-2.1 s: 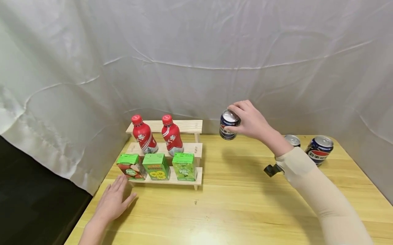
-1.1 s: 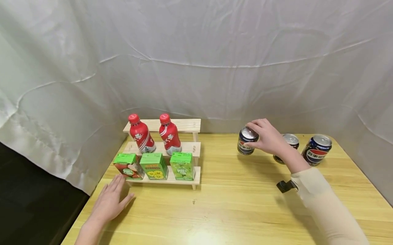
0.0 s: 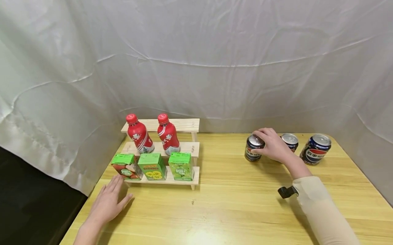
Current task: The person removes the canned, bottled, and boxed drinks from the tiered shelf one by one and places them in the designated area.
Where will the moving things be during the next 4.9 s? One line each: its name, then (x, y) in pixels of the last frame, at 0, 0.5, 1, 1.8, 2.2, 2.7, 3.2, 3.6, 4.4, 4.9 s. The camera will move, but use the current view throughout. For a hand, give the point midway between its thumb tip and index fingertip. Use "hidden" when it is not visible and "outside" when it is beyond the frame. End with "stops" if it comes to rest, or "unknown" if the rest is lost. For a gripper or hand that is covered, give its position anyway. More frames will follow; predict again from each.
right hand: (253, 142) (252, 140) (253, 140) (253, 136) (241, 131) (223, 131) (199, 130) (182, 130) (168, 130) (165, 132)

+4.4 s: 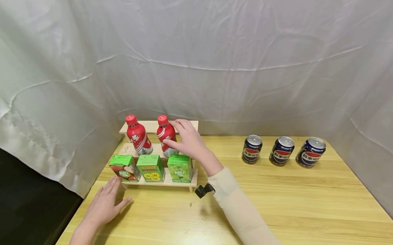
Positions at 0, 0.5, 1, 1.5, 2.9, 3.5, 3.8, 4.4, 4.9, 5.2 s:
red drink bottle: (167, 136) (167, 137) (167, 137) (167, 137) (208, 141) (230, 148) (243, 153) (269, 163) (288, 166) (298, 169)
right hand: (168, 132) (164, 133) (164, 133) (165, 133) (206, 140) (228, 147) (241, 152) (266, 161) (287, 165) (296, 167)

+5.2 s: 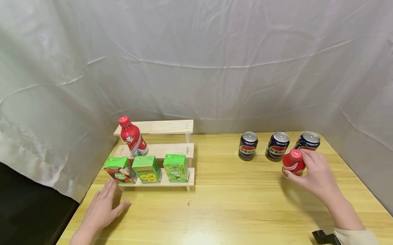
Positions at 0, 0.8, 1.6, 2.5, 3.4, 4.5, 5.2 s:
red drink bottle: (294, 164) (302, 166) stops
right hand: (291, 163) (303, 166) (302, 161) (312, 160) (294, 144) (215, 135) (172, 137)

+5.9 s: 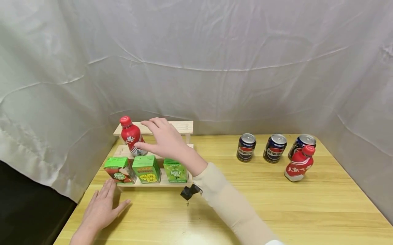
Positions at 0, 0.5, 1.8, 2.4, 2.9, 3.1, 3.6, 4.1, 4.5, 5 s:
red drink bottle: (133, 137) (133, 137) (132, 137) (133, 138) (142, 136) (146, 135) (162, 135) (178, 135) (188, 137) (204, 142)
right hand: (140, 134) (134, 132) (131, 134) (132, 135) (141, 133) (146, 133) (159, 132) (175, 132) (186, 134) (202, 140)

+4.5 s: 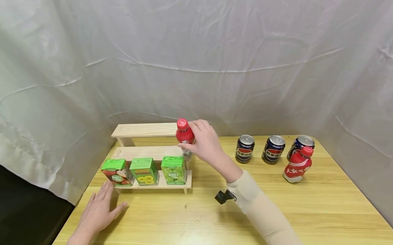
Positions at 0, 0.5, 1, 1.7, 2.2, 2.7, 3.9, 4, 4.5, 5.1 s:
red drink bottle: (185, 138) (201, 143) (219, 153) (243, 158) (252, 161) (259, 164) (265, 163) stops
right hand: (184, 135) (200, 142) (217, 152) (242, 157) (251, 161) (258, 163) (270, 161) (271, 160) (269, 151) (252, 144)

